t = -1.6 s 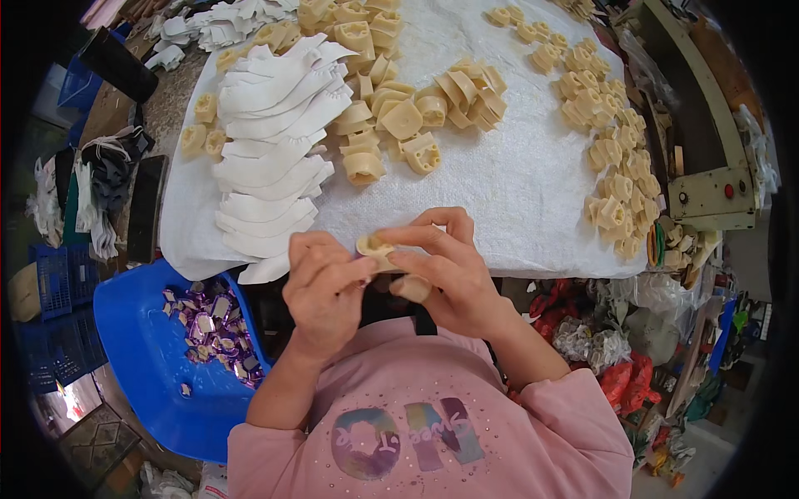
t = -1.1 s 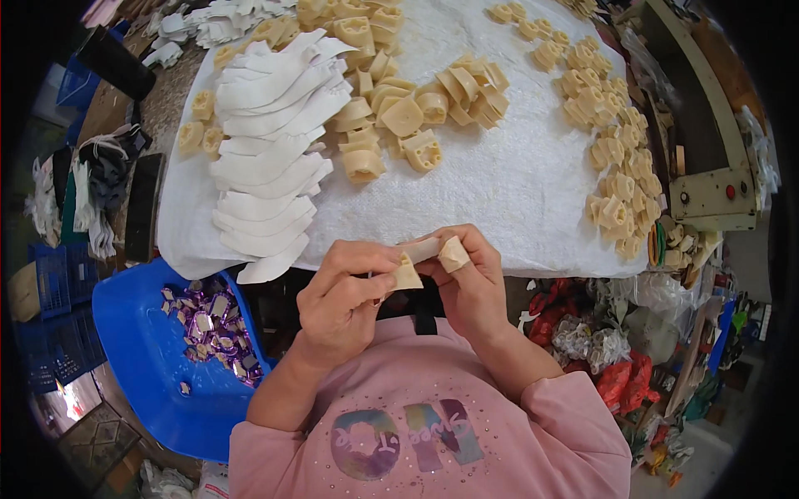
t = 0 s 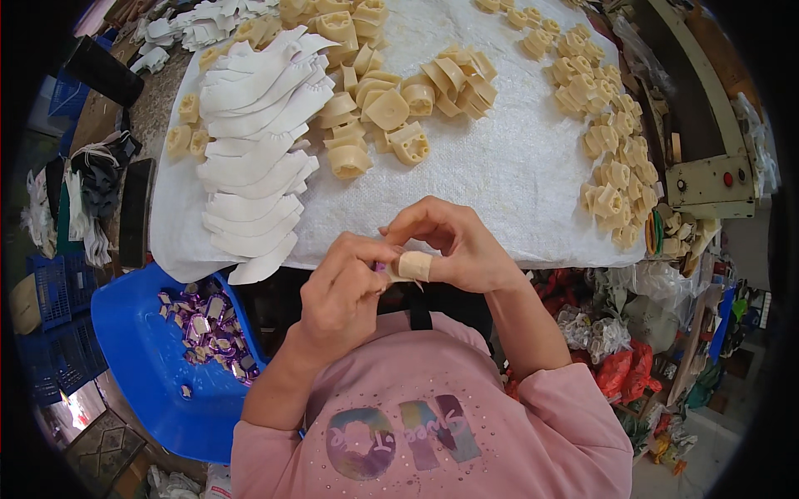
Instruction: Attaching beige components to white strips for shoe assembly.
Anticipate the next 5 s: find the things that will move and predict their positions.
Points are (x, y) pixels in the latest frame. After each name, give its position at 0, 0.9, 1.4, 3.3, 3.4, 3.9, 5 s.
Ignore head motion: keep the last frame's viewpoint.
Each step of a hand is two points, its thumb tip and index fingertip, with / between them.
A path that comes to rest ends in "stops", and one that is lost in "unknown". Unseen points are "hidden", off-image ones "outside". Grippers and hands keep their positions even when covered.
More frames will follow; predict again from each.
beige plastic heel block: (388, 269) (405, 243) (404, 243) (380, 244) (379, 244) (397, 264) (379, 248)
white and metallic purple strip: (380, 267) (382, 258) (384, 252) (366, 234) (371, 236) (390, 282) (379, 222)
left hand: (385, 272)/(377, 283) (396, 249)/(387, 241) (398, 290)/(393, 266) (358, 261)/(350, 185) (395, 289)/(346, 192) (392, 275)/(395, 237) (396, 245)/(362, 235)
right hand: (399, 265)/(388, 222) (403, 235)/(406, 230) (409, 263)/(398, 208) (392, 235)/(388, 210) (384, 246)/(388, 229) (408, 242)/(408, 251) (392, 226)/(376, 216)

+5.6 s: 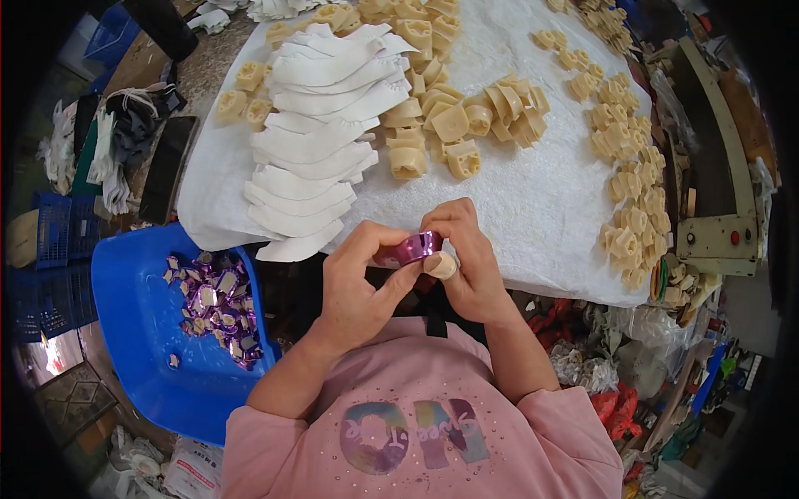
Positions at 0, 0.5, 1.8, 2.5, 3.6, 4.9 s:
beige plastic heel block: (409, 249) (239, 257) hidden hidden hidden hidden
white and metallic purple strip: (416, 247) (238, 252) hidden hidden hidden hidden
beige plastic heel block: (462, 158) (462, 158) (462, 158) (489, 183) (454, 260) (446, 251)
white and metallic purple strip: (301, 247) (301, 247) (358, 225) (387, 212) (408, 242) (420, 261)
left hand: (423, 262)/(405, 240) (238, 269)/(225, 256) (382, 246)/(406, 230) (377, 209)/(399, 191) (419, 247)/(445, 231) (428, 268)/(429, 240)
right hand: (416, 264)/(425, 235) (352, 264)/(346, 241) (405, 247)/(411, 237) (480, 197)/(485, 170) (454, 261)/(473, 244) (442, 264)/(446, 255)

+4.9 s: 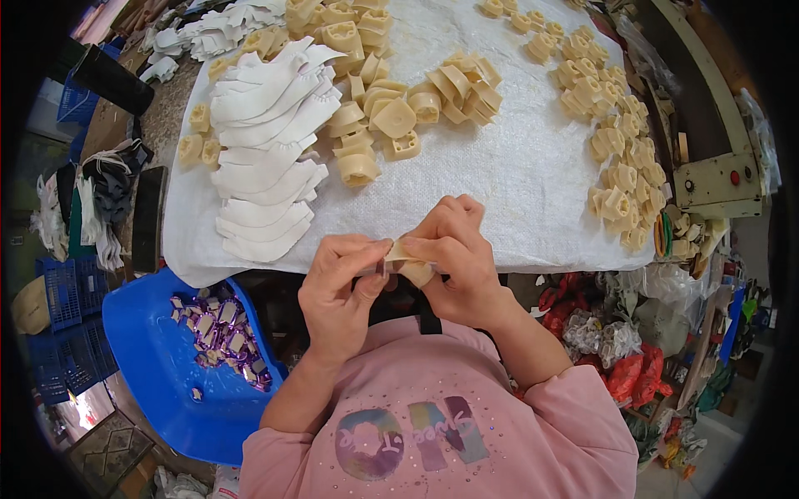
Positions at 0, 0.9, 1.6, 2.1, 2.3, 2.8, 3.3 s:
beige plastic heel block: (403, 253) (374, 258) (407, 279) (399, 268) (392, 274) (405, 275) (402, 263)
white and metallic purple strip: (382, 267) (360, 264) (419, 262) (412, 269) (397, 257) (423, 278) (377, 262)
left hand: (389, 274)/(385, 245) (370, 270)/(369, 269) (389, 292)/(393, 287) (391, 282)/(392, 278) (387, 281)/(373, 282) (403, 282)/(394, 285) (397, 262)/(391, 253)
right hand: (408, 265)/(405, 257) (405, 281)/(394, 265) (454, 265)/(428, 255) (421, 277)/(403, 264) (423, 256)/(408, 243) (406, 259)/(396, 229) (411, 263)/(409, 246)

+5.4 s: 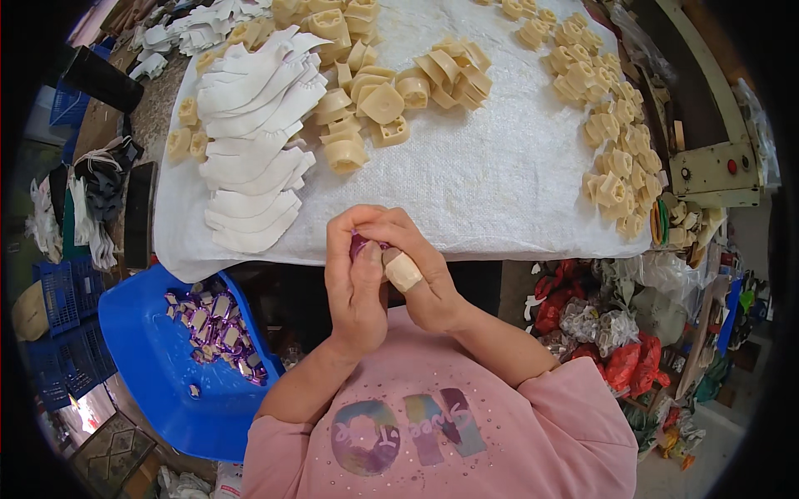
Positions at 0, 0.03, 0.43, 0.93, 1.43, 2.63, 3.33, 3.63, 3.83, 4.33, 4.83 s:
beige plastic heel block: (375, 253) (374, 253) (371, 244) (386, 250) (393, 255) (381, 256) (214, 291) (187, 323) stops
white and metallic purple strip: (360, 246) (360, 246) (350, 238) (381, 270) (396, 278) (387, 252) (209, 286) (184, 315) (187, 332) stops
white and metallic purple strip: hidden hidden hidden hidden hidden hidden hidden hidden hidden (244, 157) (314, 192)
left hand: (365, 246)/(365, 206) (368, 247)/(366, 207) (325, 245)/(353, 185) (395, 264)/(371, 219) (401, 268)/(383, 230) (401, 274)/(389, 256) (220, 300)/(211, 297) (196, 325)/(179, 317) (249, 259)/(233, 239) (305, 217)/(307, 187) (340, 245)/(315, 198)
right hand: (389, 263)/(360, 227) (389, 263)/(361, 226) (402, 228)/(394, 189) (402, 217)/(394, 228) (414, 232)/(397, 234) (410, 269)/(375, 229) (314, 199)/(298, 175) (331, 148)/(301, 133) (324, 136)/(300, 134) (267, 145)/(244, 142) (377, 190)/(354, 181)

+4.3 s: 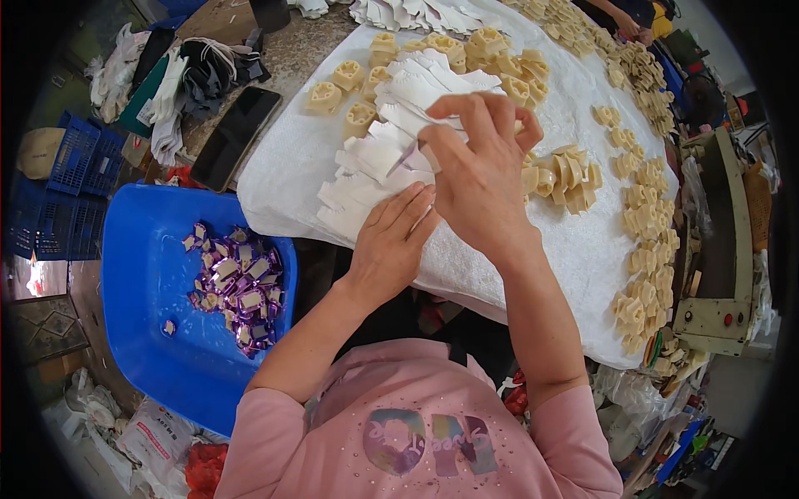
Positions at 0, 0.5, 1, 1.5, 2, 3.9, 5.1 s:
beige plastic heel block: (516, 202) (516, 202) (517, 201) (539, 254) (547, 276) (505, 275) (488, 288)
white and metallic purple strip: (422, 160) (488, 230) (453, 240) (451, 247) (458, 249) (481, 281) (506, 274)
left hand: (416, 233)/(434, 211) (460, 275)/(464, 230) (454, 245)/(465, 224) (439, 238)/(461, 229) (449, 245)/(471, 234) (474, 285)/(484, 265) (470, 293)/(481, 291)
right hand: (446, 164)/(435, 150) (528, 252)/(534, 242) (509, 215)/(524, 198) (534, 259)/(531, 248) (529, 288)/(549, 263) (503, 290)/(507, 281) (499, 298)/(493, 285)

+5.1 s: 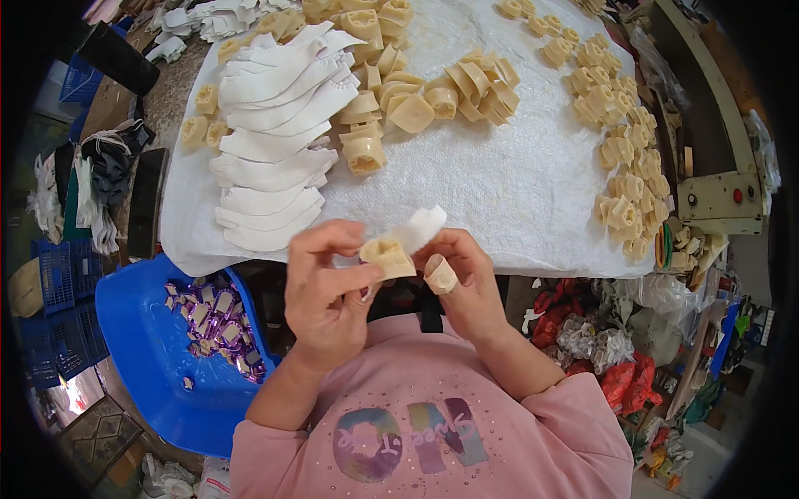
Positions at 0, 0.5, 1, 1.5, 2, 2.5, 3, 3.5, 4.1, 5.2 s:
beige plastic heel block: (388, 257) (420, 260) (424, 286) (404, 255) (418, 256) (416, 253) (404, 261) (414, 289) (395, 250) (408, 254)
white and metallic purple strip: (416, 230) (435, 253) (435, 297) (387, 246) (392, 252) (397, 256) (394, 247) (419, 305) (382, 238) (410, 276)
left hand: (374, 268)/(373, 266) (405, 279)/(412, 272) (409, 284)/(407, 287) (394, 253)/(383, 234) (409, 254)/(401, 246) (414, 275)/(413, 267) (402, 268)/(398, 210) (398, 279)/(402, 213) (387, 248)/(372, 195) (417, 266)/(412, 227)
right hand: (424, 258)/(417, 244) (447, 259)/(419, 250) (437, 285)/(413, 238) (431, 237)/(420, 200) (420, 255)/(422, 238) (426, 264)/(415, 214) (400, 289)/(403, 241) (396, 262)/(388, 261) (410, 251)/(384, 219) (423, 226)/(416, 229)

